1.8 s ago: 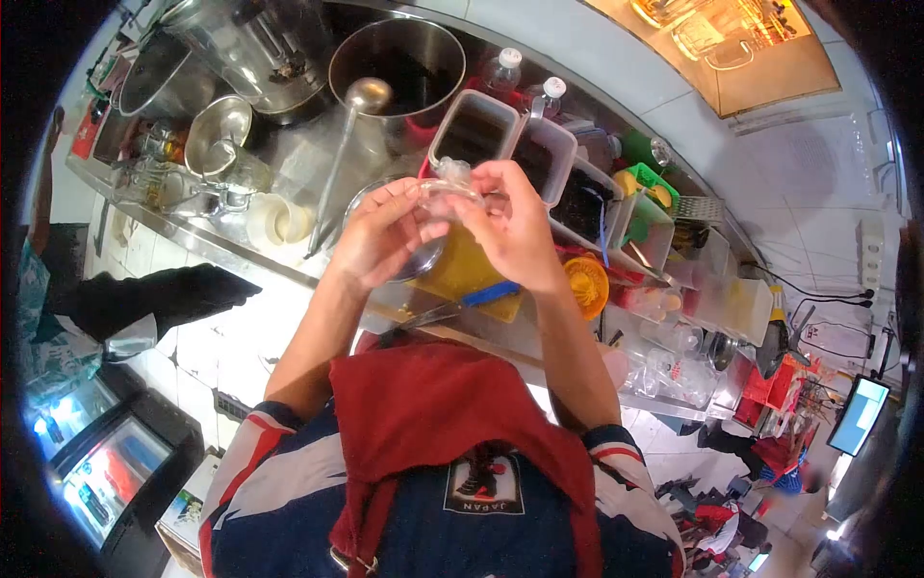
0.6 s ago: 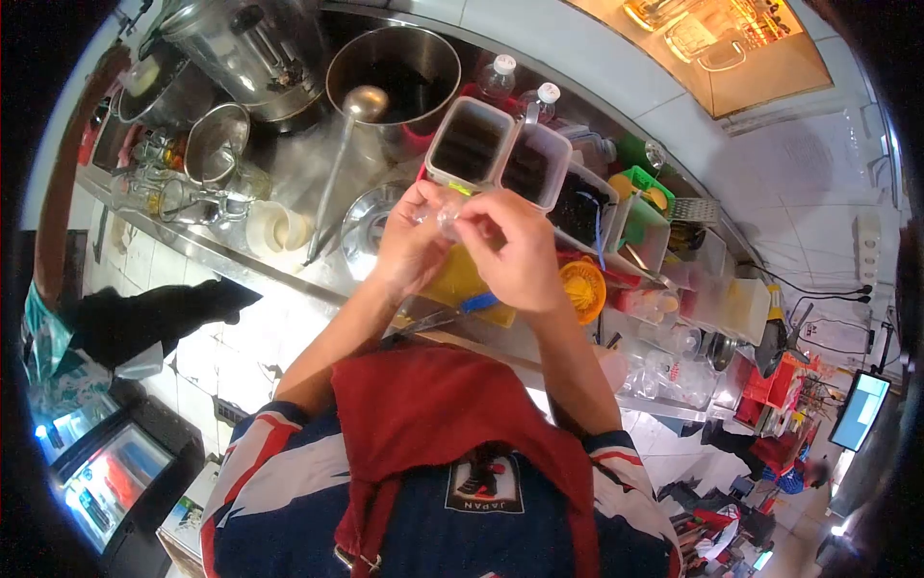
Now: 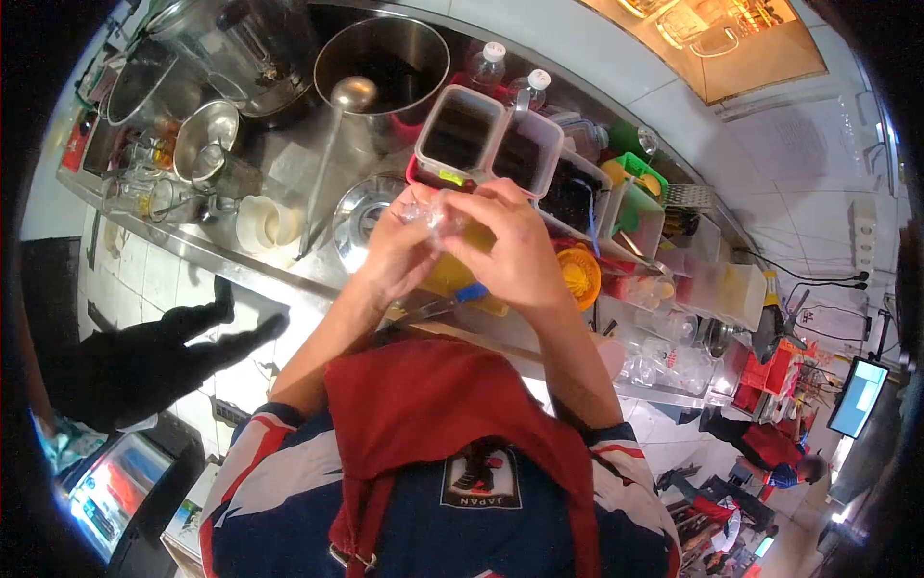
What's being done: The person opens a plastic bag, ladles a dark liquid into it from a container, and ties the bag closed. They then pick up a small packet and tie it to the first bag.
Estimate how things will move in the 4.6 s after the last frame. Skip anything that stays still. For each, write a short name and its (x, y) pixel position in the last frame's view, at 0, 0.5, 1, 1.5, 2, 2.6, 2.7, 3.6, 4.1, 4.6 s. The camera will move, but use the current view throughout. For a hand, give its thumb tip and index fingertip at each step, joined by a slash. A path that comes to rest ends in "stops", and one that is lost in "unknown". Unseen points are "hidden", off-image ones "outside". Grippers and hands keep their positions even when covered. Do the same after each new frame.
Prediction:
small clear plastic bag: (432, 218) (432, 224) (438, 229) (432, 237) (435, 250) (430, 241) (425, 236) (404, 172) (424, 151) (441, 155)
steel ladle with flat handle: hidden hidden hidden hidden hidden hidden hidden (476, 136) (507, 114) (518, 99)
left hand: (437, 214)/(433, 206) (428, 212)/(434, 209) (425, 217)/(444, 210) (421, 207)/(448, 196) (427, 208)/(453, 202) (419, 208)/(448, 201) (412, 206)/(443, 199) (369, 161)/(410, 153) (400, 126)/(430, 133) (423, 129)/(446, 140)
right hand: (451, 241)/(453, 197) (453, 245)/(457, 206) (440, 242)/(444, 210) (421, 241)/(437, 210) (405, 286)/(428, 224) (415, 271)/(427, 238) (418, 265)/(434, 236) (485, 147)/(494, 156) (548, 107)/(534, 125) (586, 82)/(571, 100)

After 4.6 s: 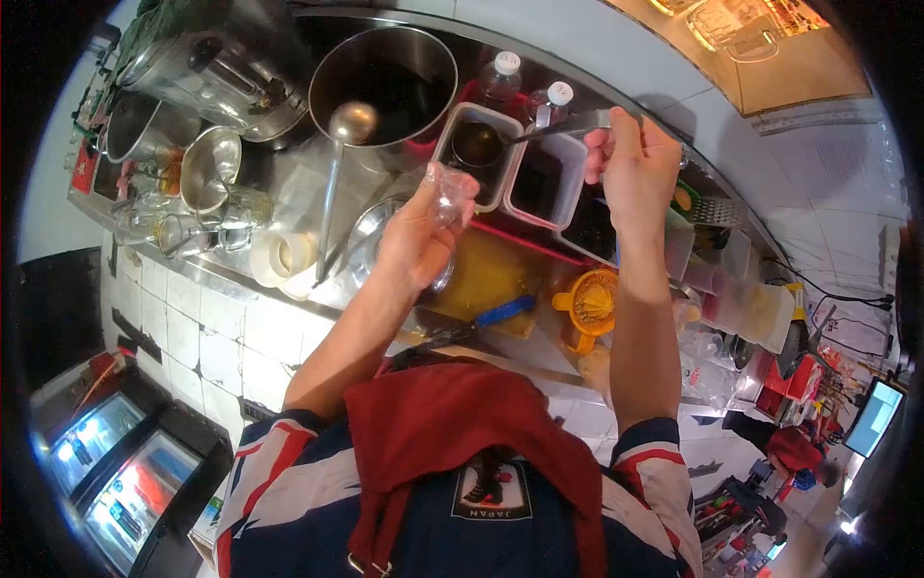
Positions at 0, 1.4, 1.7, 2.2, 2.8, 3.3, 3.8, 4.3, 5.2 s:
small clear plastic bag: (450, 197) (482, 163) (481, 162) (480, 154) (482, 149) (480, 142) (483, 133) (465, 135) (428, 175)
steel ladle with flat handle: (534, 133) (583, 108) (589, 110) (599, 113) (611, 127) (621, 151) (631, 190) (580, 212) (650, 177)
left hand: (429, 169)/(455, 177) (451, 133)/(481, 128) (449, 131)/(476, 126) (450, 121)/(479, 118) (444, 111)/(467, 114) (441, 101)/(469, 97) (425, 88)/(481, 75) (395, 93)/(467, 77) (358, 155)/(430, 133)
right hand: (615, 112)/(597, 133) (688, 92)/(659, 120) (690, 102)/(659, 129) (703, 120)/(667, 147) (723, 165)/(682, 179) (714, 236)/(688, 219) (691, 343)/(675, 300) (615, 369)/(616, 339) (734, 332)/(717, 299)

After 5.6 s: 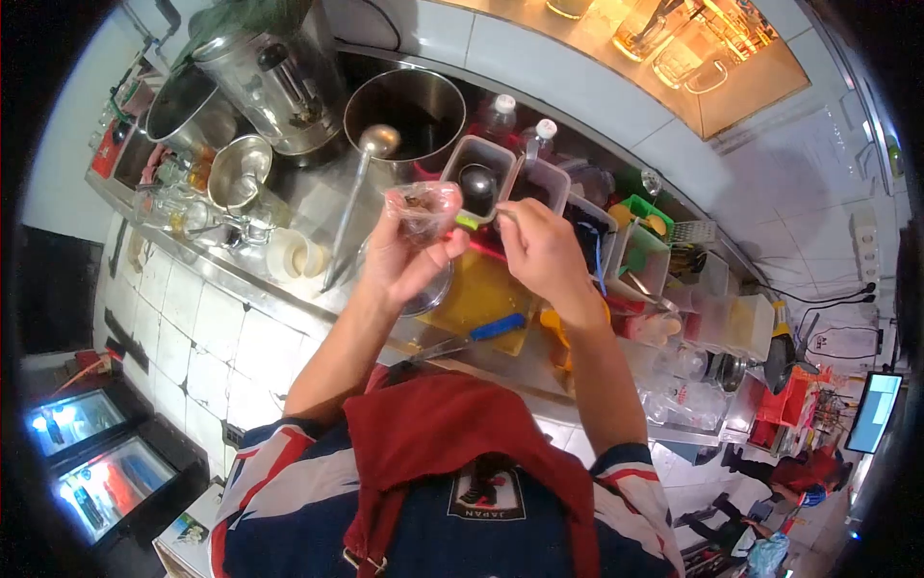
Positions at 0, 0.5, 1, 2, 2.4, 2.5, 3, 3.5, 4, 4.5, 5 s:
small clear plastic bag: (423, 211) (488, 260) (581, 341) (615, 375) (600, 376) (598, 377) (567, 370) (548, 355) (548, 363) (576, 370) (619, 409)
steel ladle with flat handle: (488, 211) (523, 197) hidden hidden hidden hidden hidden hidden hidden hidden hidden
left hand: (379, 191)/(434, 184) (452, 236)/(500, 235) (564, 310)/(583, 317) (597, 365)/(599, 356) (590, 374)/(589, 370) (587, 380)/(585, 378) (555, 360)/(548, 355) (542, 343)/(537, 336) (543, 350)/(536, 338) (573, 356)/(569, 351) (628, 383)/(621, 376)
right hand: (513, 215)/(512, 208) (538, 252)/(527, 237) (607, 335)/(598, 329) (640, 373)/(639, 371) (621, 362)/(619, 358) (619, 364)/(618, 360) (583, 367)/(587, 364) (568, 358)/(574, 358) (566, 366)/(570, 364) (602, 365)/(605, 365) (651, 404)/(657, 403)

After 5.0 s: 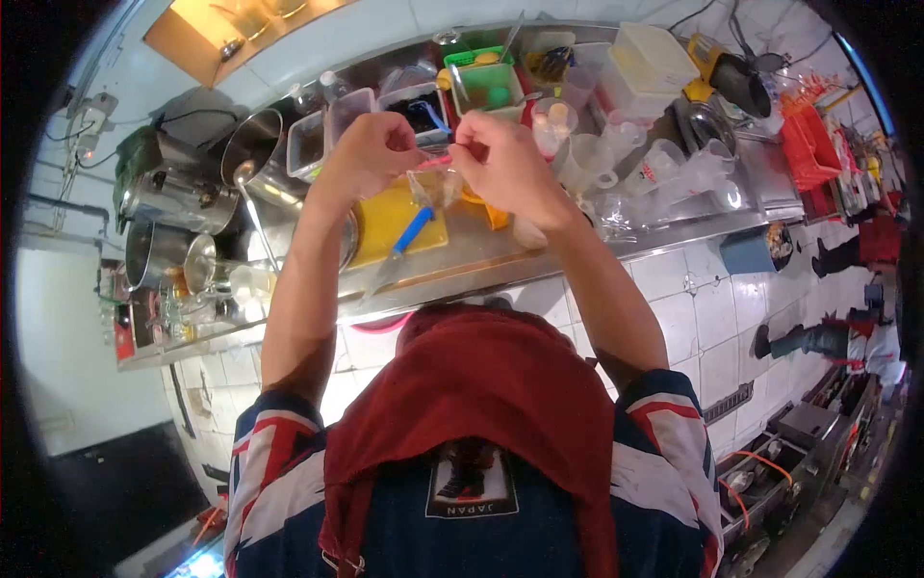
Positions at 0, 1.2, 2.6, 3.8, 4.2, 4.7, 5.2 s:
small clear plastic bag: (436, 179) (818, 372) (824, 365) (841, 304) (853, 307) (838, 326) (824, 375)
left hand: (422, 153)/(406, 153) (757, 349)/(772, 337) (829, 353)/(827, 351) (846, 304)/(843, 304) (857, 304)/(854, 296) (821, 345)/(829, 332) (793, 358)/(796, 355)
right hand: (456, 148)/(467, 144) (875, 383)/(862, 361) (831, 366)/(826, 373) (826, 304)/(836, 286) (843, 292)/(848, 292) (850, 315)/(850, 320) (852, 375)/(846, 379)

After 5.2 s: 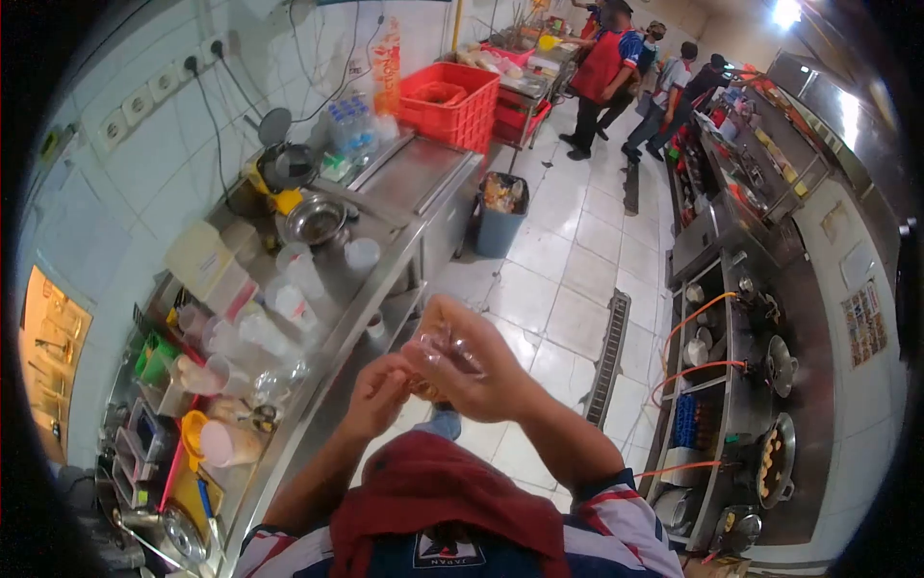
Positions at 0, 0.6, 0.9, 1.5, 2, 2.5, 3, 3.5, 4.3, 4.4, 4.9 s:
small clear plastic bag: (442, 358) (356, 414) (277, 364) (258, 247) (300, 206) (354, 105) (514, 71) (613, 104) (608, 70) (606, 80) (625, 116)
left hand: (406, 380)/(416, 367) (357, 452)/(347, 406) (318, 391)/(311, 372) (288, 273)/(286, 249) (328, 232)/(319, 191) (380, 87)/(376, 92) (513, 67)/(508, 75) (615, 94)/(607, 101) (609, 66)/(601, 68) (607, 73)/(602, 73) (623, 115)/(624, 117)
right hand: (411, 348)/(429, 350) (316, 417)/(336, 403) (208, 393)/(233, 382) (197, 249)/(225, 249) (282, 177)/(295, 178) (372, 56)/(388, 57) (525, 30)/(541, 38) (631, 61)/(648, 71) (631, 69)/(636, 61) (627, 70)/(630, 55) (629, 109)/(631, 119)

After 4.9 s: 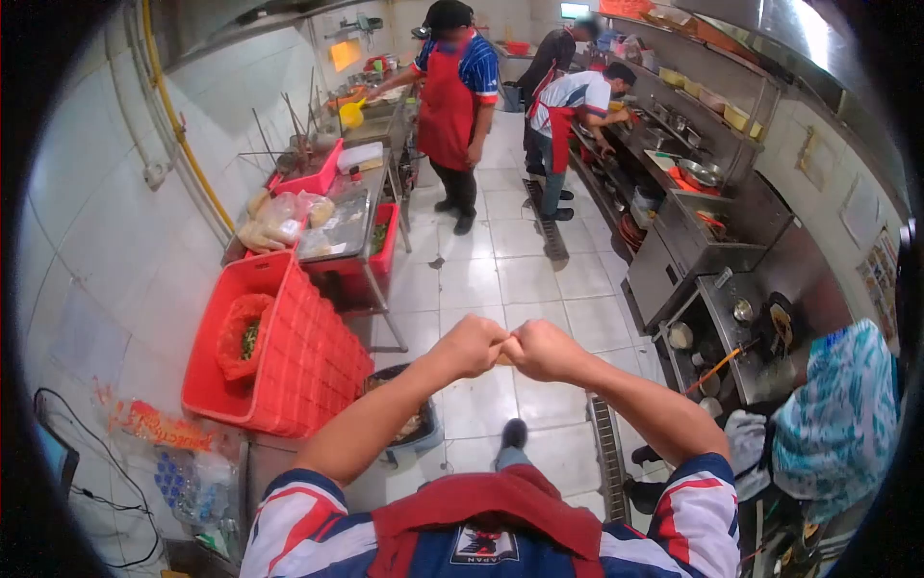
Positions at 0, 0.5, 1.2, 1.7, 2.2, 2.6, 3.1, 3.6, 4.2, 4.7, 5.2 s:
small clear plastic bag: (505, 355) (531, 158) (509, 166) (524, 144) (508, 110) (504, 92) (477, 78) (457, 69) (439, 54) (444, 48) (443, 40)
left hand: (499, 347)/(502, 344) (527, 153)/(524, 156) (502, 163)/(505, 167) (521, 142)/(519, 144) (508, 108)/(506, 110) (503, 90)/(502, 92) (478, 82)/(478, 82) (455, 71)/(455, 70) (436, 56)/(436, 55) (442, 52)/(442, 50) (441, 40)/(442, 39)
right hand: (507, 344)/(520, 354) (543, 142)/(542, 158) (512, 157)/(510, 166) (526, 141)/(523, 148) (509, 104)/(508, 111) (505, 94)/(504, 93) (479, 77)/(480, 79) (458, 68)/(459, 68) (440, 54)/(443, 54) (443, 47)/(447, 47) (444, 41)/(448, 43)

